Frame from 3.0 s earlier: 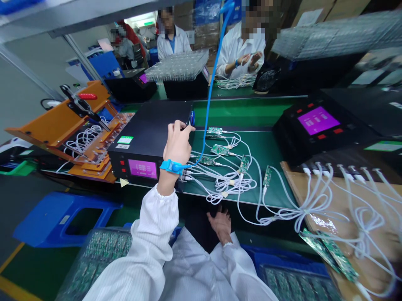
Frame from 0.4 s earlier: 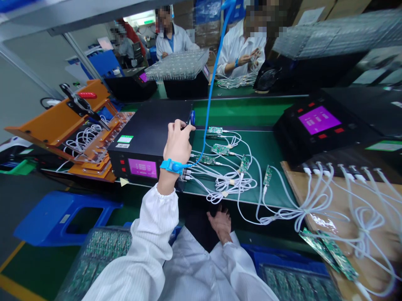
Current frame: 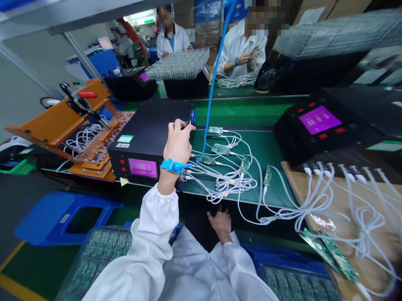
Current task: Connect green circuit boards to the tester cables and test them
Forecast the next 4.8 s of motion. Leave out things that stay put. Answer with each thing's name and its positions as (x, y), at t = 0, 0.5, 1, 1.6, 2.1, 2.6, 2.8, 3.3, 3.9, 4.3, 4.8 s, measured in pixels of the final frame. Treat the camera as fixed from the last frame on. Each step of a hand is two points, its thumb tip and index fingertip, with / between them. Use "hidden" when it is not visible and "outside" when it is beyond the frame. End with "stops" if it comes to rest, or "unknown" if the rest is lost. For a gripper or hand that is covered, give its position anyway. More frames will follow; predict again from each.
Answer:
left hand: (182, 139)/(195, 130) (182, 139)/(195, 130) (182, 139)/(195, 130) (182, 139)/(195, 131) (181, 139)/(194, 130) (191, 136)/(197, 131) (191, 139)/(197, 132) (184, 138)/(195, 131) stops

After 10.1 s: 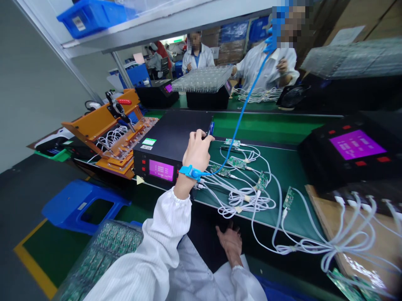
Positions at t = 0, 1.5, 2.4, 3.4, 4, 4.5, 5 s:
green circuit board: (220, 171) (222, 169) (223, 165) (250, 170) (251, 164) (275, 162) (281, 156)
white tester cables: (240, 196) (240, 196) (240, 196) (245, 204) (246, 205) (253, 200) (244, 199)
left hand: (201, 147)/(214, 141) (209, 146)/(213, 141) (209, 146)/(213, 143) (248, 162)/(245, 172) (248, 162)/(231, 181) (257, 170)/(250, 184) (242, 173)/(237, 183)
right hand: (219, 226)/(231, 222) (225, 168)/(223, 167) (224, 171)/(220, 167) (245, 169)/(240, 157) (247, 162)/(238, 158) (266, 149)/(261, 150) (284, 143)/(286, 147)

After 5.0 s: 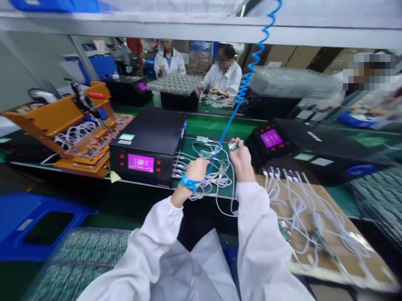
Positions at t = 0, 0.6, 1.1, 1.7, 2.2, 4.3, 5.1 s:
green circuit board: (205, 154) (209, 152) (227, 141) (231, 144) (237, 134) (200, 140) (220, 137)
left hand: (210, 160)/(206, 167) (198, 162)/(203, 159) (214, 148)/(212, 148) (223, 139)/(223, 148) unknown
right hand: (236, 138)/(237, 140) (205, 154)/(203, 149) (221, 142)/(221, 141) (224, 145)/(222, 146) (233, 132)/(236, 139) (201, 143)/(198, 140) (216, 139)/(213, 138)

